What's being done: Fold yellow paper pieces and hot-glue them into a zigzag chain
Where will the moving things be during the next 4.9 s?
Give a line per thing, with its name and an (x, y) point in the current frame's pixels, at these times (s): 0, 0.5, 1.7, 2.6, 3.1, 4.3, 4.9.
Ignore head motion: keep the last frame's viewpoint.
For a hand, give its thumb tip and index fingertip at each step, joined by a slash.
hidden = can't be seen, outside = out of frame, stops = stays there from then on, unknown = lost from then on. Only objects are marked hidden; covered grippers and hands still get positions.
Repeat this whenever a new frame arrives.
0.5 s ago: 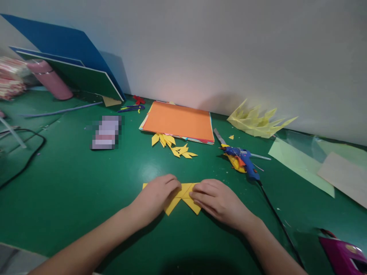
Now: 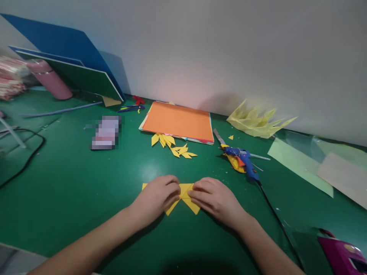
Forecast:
yellow paper zigzag chain: (185, 193) (185, 193) (184, 193) (186, 193) (184, 198) (141, 140) (148, 124)
pile of small yellow folded paper pieces: (174, 147) (174, 147) (174, 147) (174, 147) (174, 147) (166, 148) (172, 146)
left hand: (179, 193)/(179, 196) (180, 195)/(178, 200) (182, 194)/(179, 198) (178, 194)/(186, 187) (175, 194)/(180, 188) (140, 138)/(143, 132) (147, 123)/(153, 122)
right hand: (192, 198)/(187, 196) (190, 195)/(188, 196) (188, 196)/(183, 192) (207, 186)/(198, 172) (204, 159)/(191, 158) (160, 164)/(154, 149) (160, 162)/(161, 146)

